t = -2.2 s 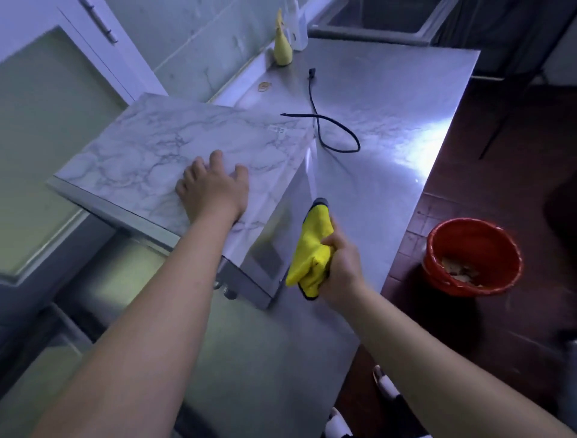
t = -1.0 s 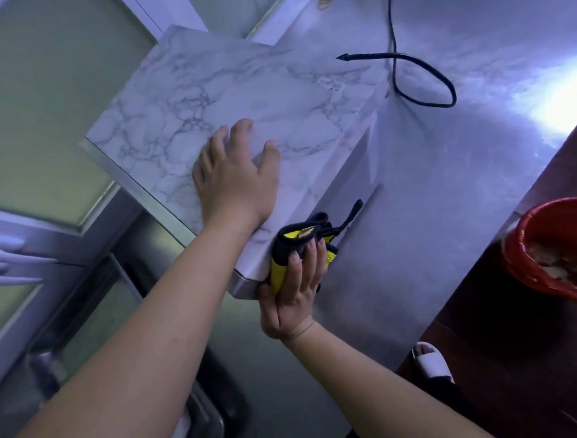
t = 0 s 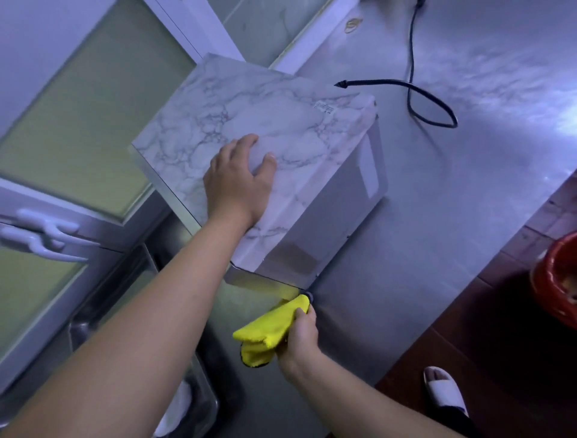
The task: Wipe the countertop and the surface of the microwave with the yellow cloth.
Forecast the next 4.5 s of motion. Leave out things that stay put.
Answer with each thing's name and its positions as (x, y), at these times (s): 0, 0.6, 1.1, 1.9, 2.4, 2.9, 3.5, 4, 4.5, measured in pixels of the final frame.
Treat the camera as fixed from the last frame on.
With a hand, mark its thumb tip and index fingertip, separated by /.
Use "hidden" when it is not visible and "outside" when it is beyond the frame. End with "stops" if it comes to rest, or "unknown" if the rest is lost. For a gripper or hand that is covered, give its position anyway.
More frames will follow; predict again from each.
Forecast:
yellow cloth with black trim: (270, 330) (387, 261) (385, 178) (302, 290) (318, 327) (401, 270) (530, 114) (514, 137) (514, 137)
left hand: (268, 154)/(255, 138) (267, 155)/(254, 139) (266, 155)/(255, 138) (267, 153)/(255, 138) (265, 156)/(252, 144) (267, 156)/(255, 141) (269, 153)/(254, 141) (263, 166)/(246, 156) (263, 160)/(248, 159)
right hand: (296, 310)/(297, 300) (414, 232)/(384, 226) (378, 182)/(397, 174) (312, 273)/(333, 260) (337, 299)/(315, 308) (424, 283)/(389, 252) (509, 148)/(494, 122) (425, 58)/(411, 58) (299, 91)/(316, 92)

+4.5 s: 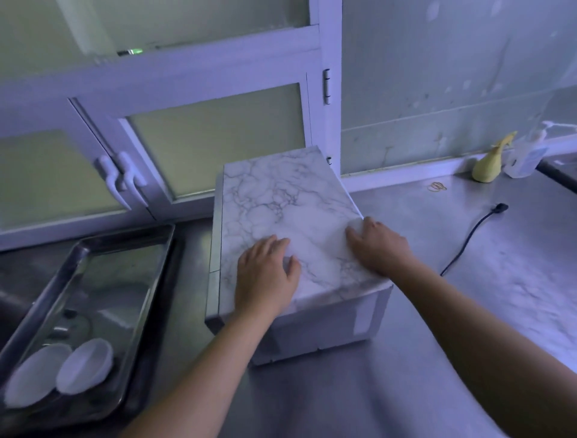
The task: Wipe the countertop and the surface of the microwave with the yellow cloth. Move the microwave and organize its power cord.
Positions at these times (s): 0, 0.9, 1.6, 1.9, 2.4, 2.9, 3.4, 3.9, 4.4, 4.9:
left hand: (292, 257)/(285, 243) (285, 284)/(292, 257) (258, 262)/(262, 259) (236, 288)/(197, 272) (355, 343)/(304, 317) (321, 329)/(310, 308) (247, 281)/(231, 259) (179, 262)/(168, 275) (167, 314)/(172, 311) (153, 267)/(156, 268)
right hand: (352, 226)/(365, 232) (362, 280)/(388, 254) (356, 274)/(360, 258) (393, 200)/(411, 186) (399, 180)/(414, 180) (398, 180)/(414, 177) (396, 190)/(425, 187) (391, 264)/(424, 262) (435, 252)/(436, 252) (383, 217)/(384, 220)

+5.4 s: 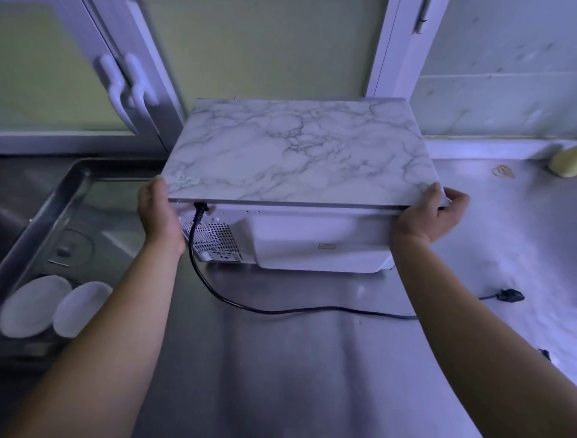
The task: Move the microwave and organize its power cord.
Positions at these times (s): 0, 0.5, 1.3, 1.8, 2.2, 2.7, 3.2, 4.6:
yellow cloth with black trim: (545, 355) (545, 355) (545, 355) (545, 355) (545, 355) hidden hidden (542, 410)
black power cord: (311, 310) (308, 317) (296, 379) outside outside outside (147, 370) (177, 305)
left hand: (163, 178)/(171, 183) (334, 305)/(337, 308) (401, 378)/(400, 372) (387, 416)/(384, 392) outside/(226, 435) outside outside (363, 402)/(376, 402)
right hand: (439, 185)/(437, 192) (439, 356)/(429, 353) (471, 406)/(459, 405) (467, 363)/(458, 342) outside (118, 420)/(107, 426) (110, 363)/(103, 367) (557, 433)/(574, 423)

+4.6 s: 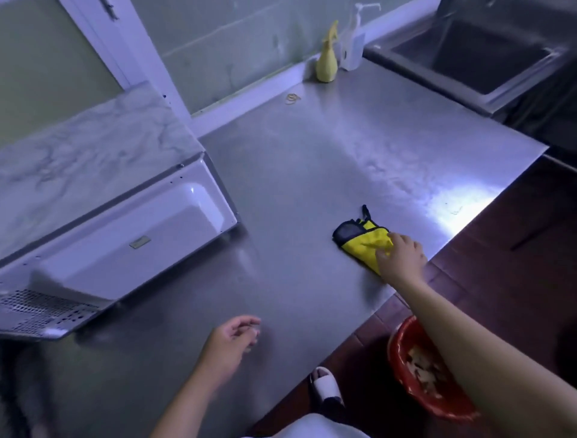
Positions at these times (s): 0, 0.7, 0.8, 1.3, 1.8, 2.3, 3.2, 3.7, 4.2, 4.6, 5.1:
yellow cloth with black trim: (370, 244) (365, 247) (369, 242) (350, 243) (180, 436) outside (239, 211) (201, 184) (234, 217) (250, 215) (173, 200)
left hand: (252, 334)/(259, 326) (243, 343)/(249, 333) (242, 348)/(248, 337) (208, 373)/(214, 362) (118, 424)/(145, 367) (94, 421)/(132, 386) (100, 180)/(82, 151) (95, 172)/(76, 150) (94, 174)/(80, 156) stops
right hand: (381, 251)/(389, 238) (370, 231)/(375, 212) (351, 256)/(361, 231) (355, 250)/(352, 248) (177, 415)/(181, 406) outside/(135, 434) (225, 211)/(226, 202) (175, 190)/(200, 171) (226, 216)/(232, 217) (244, 201)/(249, 201) (154, 229)/(160, 193)

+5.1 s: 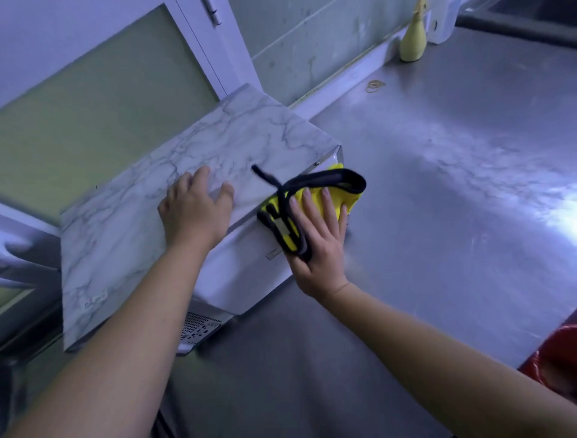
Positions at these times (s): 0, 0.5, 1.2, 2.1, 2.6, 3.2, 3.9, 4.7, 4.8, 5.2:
yellow cloth with black trim: (308, 206) (323, 224) (313, 308) (276, 219) (271, 213) (300, 247) (260, 313) (236, 234) (226, 246) (242, 264)
left hand: (224, 183)/(208, 169) (224, 183)/(207, 169) (224, 184)/(207, 170) (220, 186)/(210, 181) (222, 186)/(208, 176) (224, 184)/(207, 169) (224, 183)/(207, 172) (161, 229)/(164, 203) (157, 231)/(163, 204) (159, 229)/(160, 202)
right hand: (291, 240)/(294, 199) (300, 246)/(320, 213) (323, 284)/(316, 288) (268, 218)/(306, 179) (266, 196)/(310, 169) (297, 245)/(328, 221) (274, 283)/(264, 283) (195, 240)/(244, 211) (189, 253)/(233, 221) (235, 286)/(234, 249)

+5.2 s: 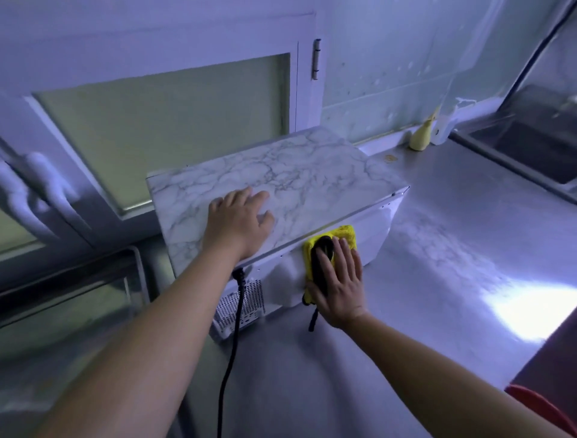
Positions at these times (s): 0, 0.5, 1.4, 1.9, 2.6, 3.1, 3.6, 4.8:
yellow cloth with black trim: (325, 257) (362, 238) (341, 271) (318, 302) (346, 263) (334, 330) (315, 256) (290, 271)
right hand: (311, 275)/(321, 244) (351, 232)/(374, 209) (333, 269)/(353, 265) (337, 292)/(341, 284) (340, 275)/(349, 250) (341, 327)/(338, 288) (324, 267)/(305, 262) (272, 266)/(304, 247)

